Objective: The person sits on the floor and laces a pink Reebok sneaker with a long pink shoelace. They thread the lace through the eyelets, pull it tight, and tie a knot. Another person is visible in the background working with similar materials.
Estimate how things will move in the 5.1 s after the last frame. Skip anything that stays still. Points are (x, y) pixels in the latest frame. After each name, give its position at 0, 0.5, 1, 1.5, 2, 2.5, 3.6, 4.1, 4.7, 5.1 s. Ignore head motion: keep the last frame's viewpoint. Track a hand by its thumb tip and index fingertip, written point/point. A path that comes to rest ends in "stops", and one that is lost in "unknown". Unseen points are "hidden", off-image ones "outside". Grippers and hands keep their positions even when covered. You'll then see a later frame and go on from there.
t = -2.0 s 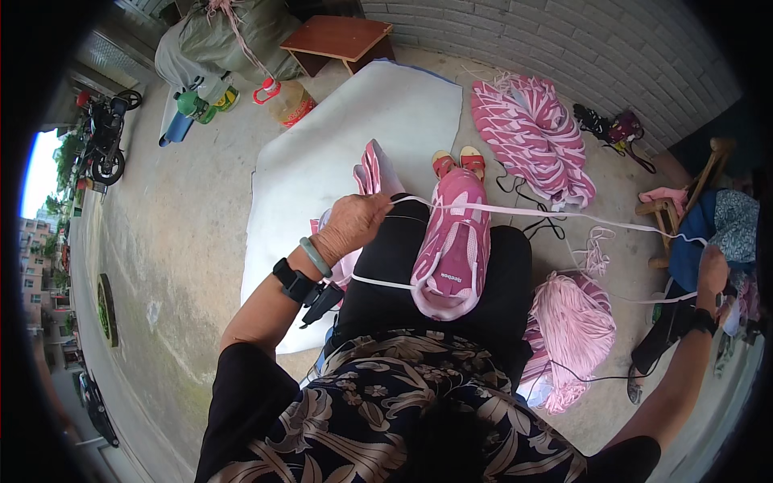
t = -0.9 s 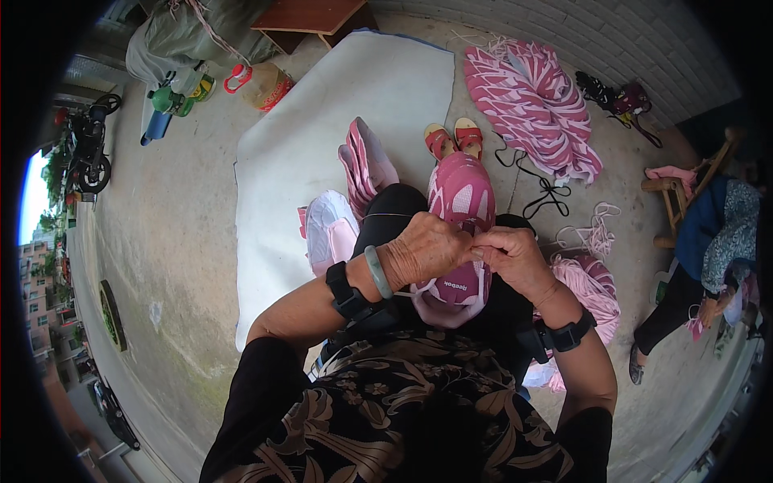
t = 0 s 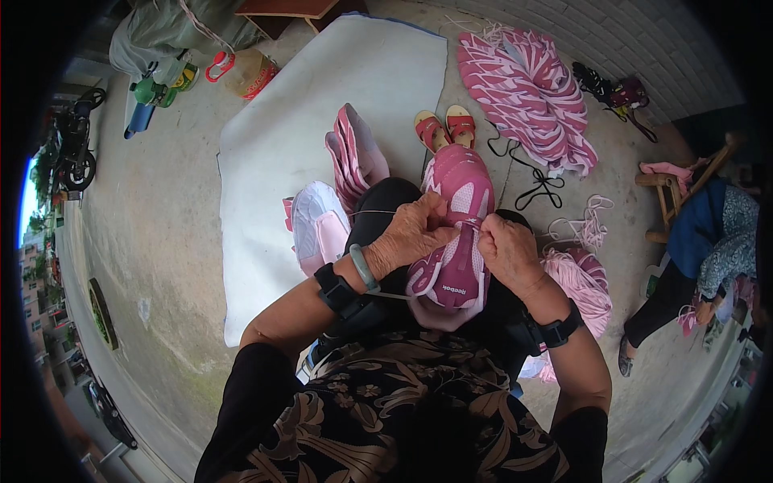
long pink shoelace: (469, 223) (468, 223) (461, 224) (462, 222) (457, 221) (459, 225) (459, 214) (477, 247) (471, 225) (468, 216)
left hand: (453, 234)/(442, 216) (452, 235)/(443, 219) (446, 234)/(438, 219) (453, 234)/(461, 217) (391, 189)/(386, 190) (413, 234)/(434, 212) unknown
right hand: (486, 235)/(490, 231) (481, 236)/(484, 236) (472, 235)/(476, 234) (468, 232)/(471, 228) (486, 241)/(488, 225) (519, 245)/(518, 234) unknown

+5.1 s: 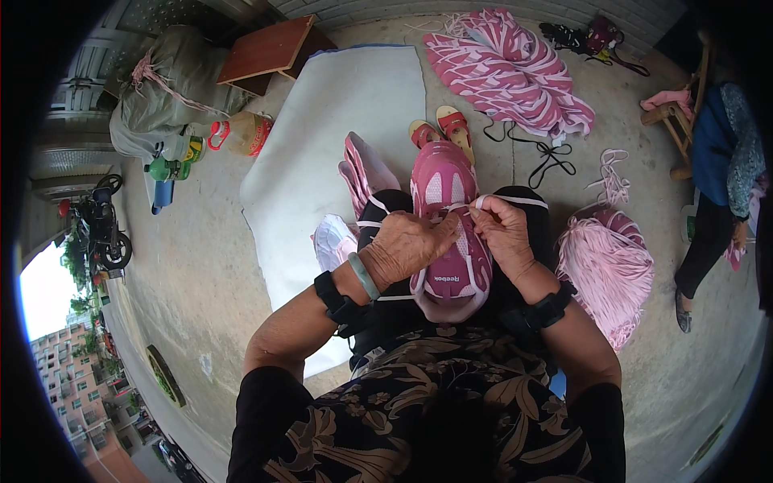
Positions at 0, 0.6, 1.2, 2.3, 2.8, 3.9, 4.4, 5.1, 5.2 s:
pink Reebok sneaker: (449, 232) (450, 234) (439, 246) (449, 230) (453, 229) (450, 233) (450, 235) stops
long pink shoelace: (459, 208) (456, 211) (402, 226) (460, 185) (471, 189) (448, 198) (450, 209) (427, 230) (426, 231)
left hand: (451, 239)/(451, 218) (447, 223)/(443, 202) (394, 235)/(393, 223) (436, 199)/(439, 207) (431, 202)/(428, 210) (447, 236)/(445, 211) (427, 230)/(429, 211) (431, 223)/(444, 217) (430, 222)/(442, 214)
right hand: (471, 212)/(471, 208) (470, 215)/(472, 209) (403, 230)/(396, 232) outside (562, 109)/(560, 101) (453, 237)/(457, 190) (446, 225)/(476, 178) (436, 219)/(436, 207) (432, 221)/(434, 207)

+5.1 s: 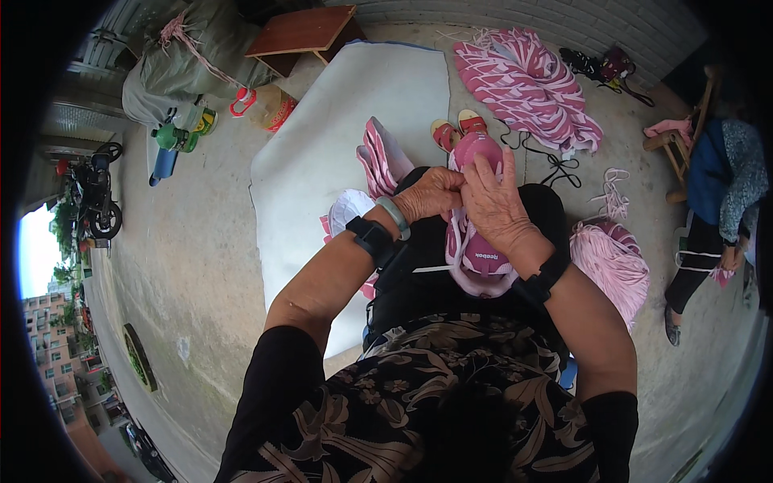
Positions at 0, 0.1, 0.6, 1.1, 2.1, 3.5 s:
long pink shoelace: (460, 208) (459, 210) (491, 196) (490, 197) (477, 193) (481, 197)
left hand: (464, 202)/(475, 199) (463, 201)/(474, 196) (460, 199)/(461, 174) (476, 195)/(492, 156) (449, 194)/(467, 182) (467, 187)/(455, 168)
right hand: (473, 197)/(473, 186) (468, 199)/(470, 187) (637, 318)/(642, 316) (592, 268)/(597, 269) (485, 249)/(489, 244) (509, 255)/(535, 212)

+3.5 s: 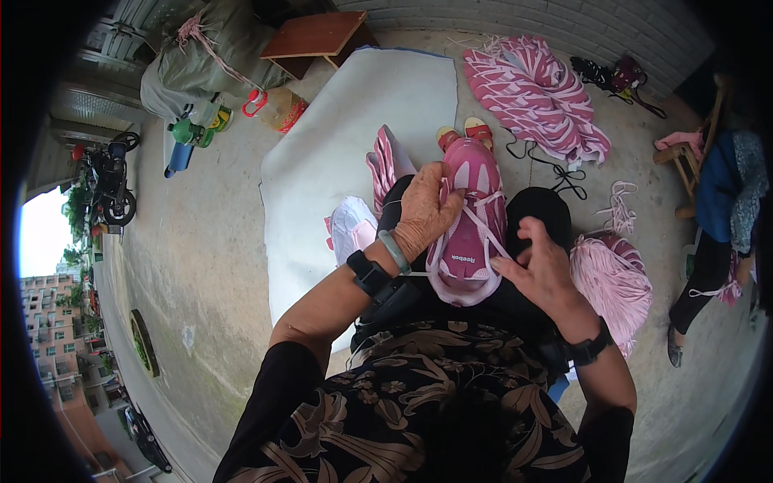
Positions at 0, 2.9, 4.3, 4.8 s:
pink Reebok sneaker: (469, 223) (470, 239) stops
long pink shoelace: (472, 205) (471, 212) (508, 174) (556, 219)
left hand: (459, 194)/(447, 175) (207, 121)/(220, 120) (547, 216)/(541, 123) (544, 281)/(575, 208)

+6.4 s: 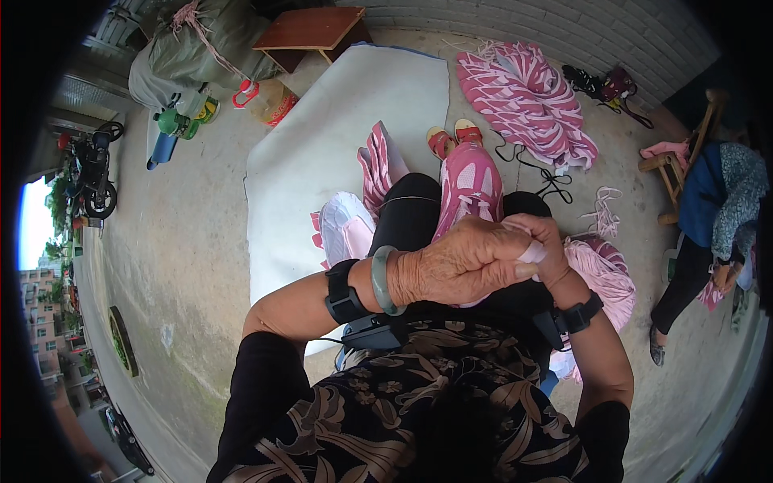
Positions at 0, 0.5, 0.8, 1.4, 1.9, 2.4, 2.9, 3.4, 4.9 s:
pink Reebok sneaker: (469, 211) (469, 211) (469, 211) (468, 224) (463, 227) (467, 226) (473, 229) stops
long pink shoelace: (529, 251) (496, 261) (474, 218) (466, 215) (466, 211) (460, 210) (462, 208) (459, 204) (475, 220)
left hand: (530, 284)/(531, 277) (491, 282)/(498, 273) (335, 202)/(339, 196) (447, 227)/(448, 201) (432, 241)/(439, 223) (383, 237)/(381, 236) (306, 231)/(304, 233) (255, 254)/(253, 258) (428, 230)/(422, 254)
right hand: (504, 224)/(501, 221) (509, 291)/(509, 282) (606, 294)/(610, 307) (485, 251)/(499, 225) (481, 245)/(496, 223) (476, 243)/(492, 224) (505, 265)/(508, 267) (524, 309)/(526, 308) (514, 257)/(509, 258)

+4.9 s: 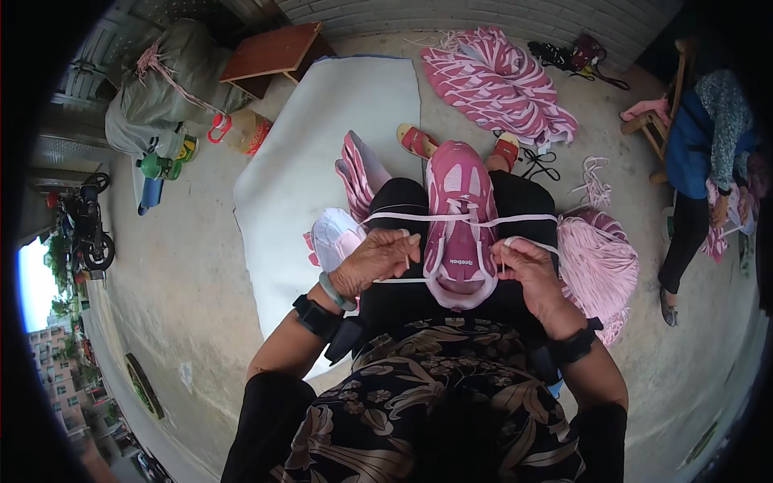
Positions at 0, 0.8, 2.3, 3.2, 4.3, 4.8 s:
long pink shoelace: (459, 219) (459, 217) (451, 214) (462, 206) (454, 202) (456, 200)
left hand: (413, 236)/(412, 260) (428, 220)/(432, 225) (441, 213)/(438, 216) (453, 209)/(431, 214) (439, 223)/(443, 200) (441, 218)/(444, 192)
right hand: (505, 249)/(500, 250) (486, 210)/(488, 209) (467, 237)/(461, 222) (472, 273)/(489, 224) (452, 219)/(455, 211) (459, 218)/(459, 215)

